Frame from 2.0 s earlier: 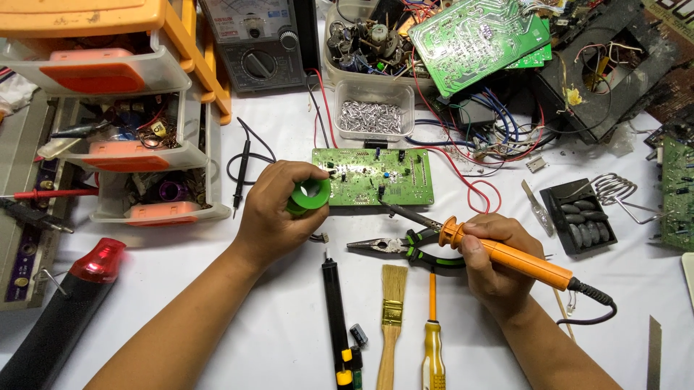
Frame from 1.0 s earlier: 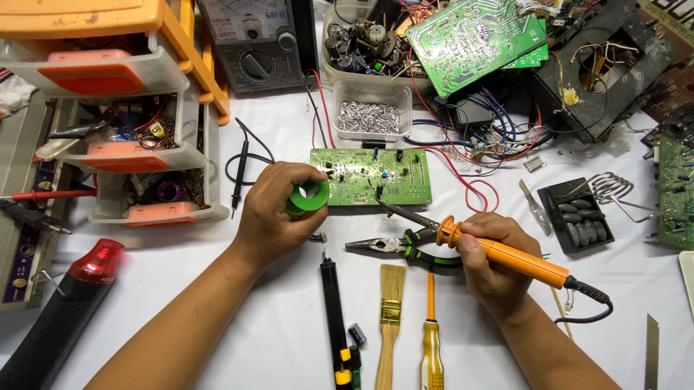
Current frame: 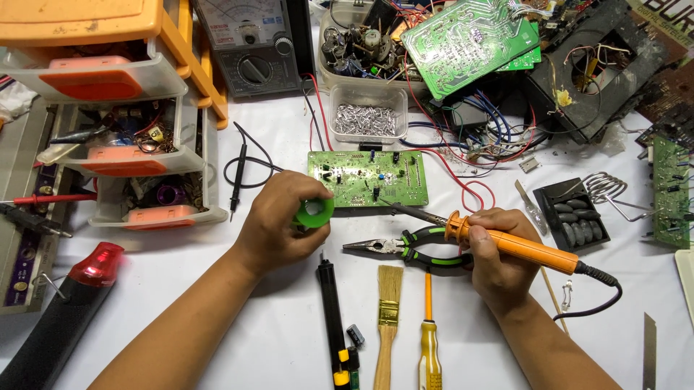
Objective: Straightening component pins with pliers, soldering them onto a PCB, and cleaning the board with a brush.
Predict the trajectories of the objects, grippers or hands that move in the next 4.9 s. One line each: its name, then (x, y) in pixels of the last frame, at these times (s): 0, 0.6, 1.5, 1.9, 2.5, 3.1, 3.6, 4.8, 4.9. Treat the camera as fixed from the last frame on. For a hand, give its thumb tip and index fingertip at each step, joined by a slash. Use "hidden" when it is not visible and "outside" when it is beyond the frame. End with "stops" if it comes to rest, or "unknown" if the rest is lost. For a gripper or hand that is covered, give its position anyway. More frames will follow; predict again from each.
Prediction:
green solder wire spool: (313, 210) (347, 238) (347, 243) (347, 244) (348, 244) (349, 244) (349, 242) (300, 194) (298, 192)
left hand: (331, 212)/(331, 195) (356, 230)/(363, 220) (357, 230)/(363, 223) (357, 229)/(362, 224) (359, 228)/(363, 224) (358, 227)/(362, 225) (357, 228)/(363, 221) (325, 197)/(311, 171) (322, 197)/(308, 170)
right hand: (489, 229)/(483, 223) (485, 228)/(480, 223) (471, 233)/(468, 227) stops

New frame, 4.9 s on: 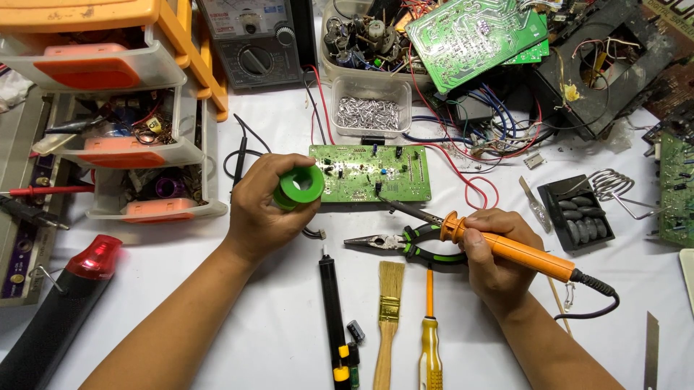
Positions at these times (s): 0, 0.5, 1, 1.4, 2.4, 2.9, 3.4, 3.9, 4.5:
orange soldering iron: (494, 243) (493, 243) (494, 241) (492, 244) outside outside outside outside outside
green solder wire spool: (299, 185) (298, 184) (298, 184) (298, 184) (245, 227) (237, 240) (252, 246) (252, 236) (253, 229)
left hand: (323, 191)/(309, 164) (322, 190)/(307, 163) (320, 192)/(306, 162) (320, 190)/(307, 161) (267, 242)/(253, 203) (257, 253)/(243, 211) (258, 262)/(263, 216) (253, 254)/(269, 217) (257, 244)/(265, 209)
right hand: (477, 231)/(473, 226) (476, 231)/(471, 225) (478, 230)/(473, 225) (471, 230)/(470, 228) outside outside outside outside (628, 283)/(625, 288)

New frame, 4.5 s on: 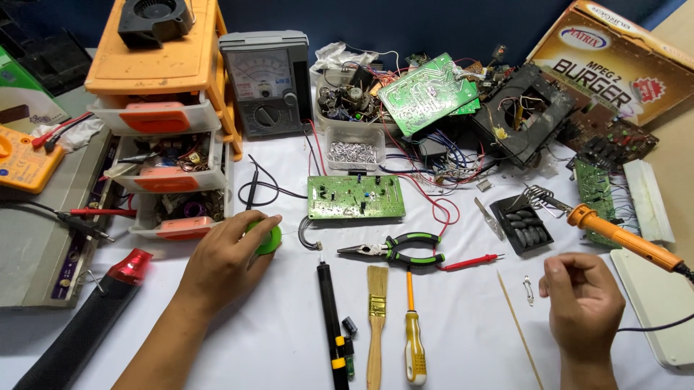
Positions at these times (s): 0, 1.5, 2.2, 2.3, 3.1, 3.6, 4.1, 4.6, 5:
green solder wire spool: (265, 235) (266, 232) (266, 230) (266, 229) (264, 225) stops
thin wooden stick: (518, 328) (497, 296) (503, 273) (499, 271) (450, 210) stops
left hand: (266, 250)/(275, 218) (273, 238)/(274, 218) (272, 234)/(273, 216) (271, 234)/(273, 215) (271, 235)/(273, 213) (270, 236)/(271, 218) (269, 242)/(271, 221) (270, 241)/(271, 221) (277, 245)/(284, 235)
right hand: (553, 260)/(553, 266) (509, 310)/(492, 288) (509, 283)/(505, 269) (510, 285)/(507, 273) (431, 242)/(426, 226) (378, 214)/(373, 198) (368, 218)/(366, 199) (375, 214)/(379, 197) (419, 259)/(420, 253)

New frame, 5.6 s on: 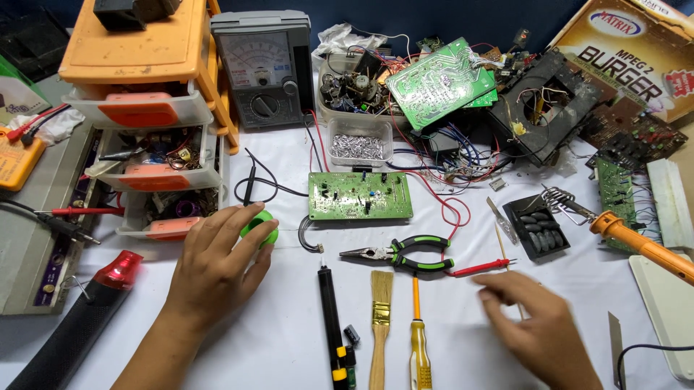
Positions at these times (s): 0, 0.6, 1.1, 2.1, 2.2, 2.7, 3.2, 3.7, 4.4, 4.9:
orange soldering iron: (635, 239) (638, 241) (672, 254) (520, 203) (509, 205) (542, 212) outside (691, 235) (636, 243) (634, 240)
right hand: (485, 297)/(472, 280) (651, 249)/(678, 241) (673, 245)/(662, 241) (501, 190)/(499, 188) (493, 192)/(489, 193) (534, 194)/(524, 197) outside/(693, 215) (691, 219)/(684, 222) (614, 237)/(652, 225) (399, 334)/(374, 329)

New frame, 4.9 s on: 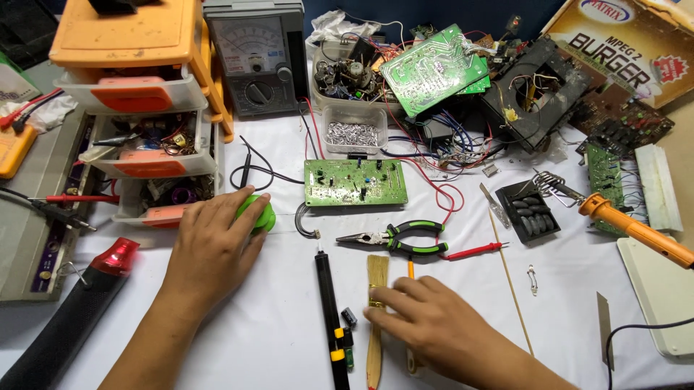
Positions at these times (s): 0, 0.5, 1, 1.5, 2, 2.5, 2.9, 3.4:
green solder wire spool: (258, 213) (257, 217) (260, 229) stops
wooden-handled paintbrush: (376, 314) (415, 268) (407, 184) (385, 183) (394, 153) (366, 153) (369, 139) (347, 144)
left hand: (262, 234)/(264, 199) (272, 236)/(272, 194) (321, 208)/(320, 135) (319, 210)/(316, 134) (319, 210)/(317, 134) (320, 211)/(318, 135) (319, 212)/(318, 133) (318, 214)/(316, 127)
right hand: (396, 316)/(371, 311) (404, 278)/(393, 254) (387, 197)/(392, 180) (367, 194)/(373, 184) (368, 168)/(371, 154) (356, 165)/(357, 153) (358, 150)/(356, 141) (334, 155)/(338, 144)

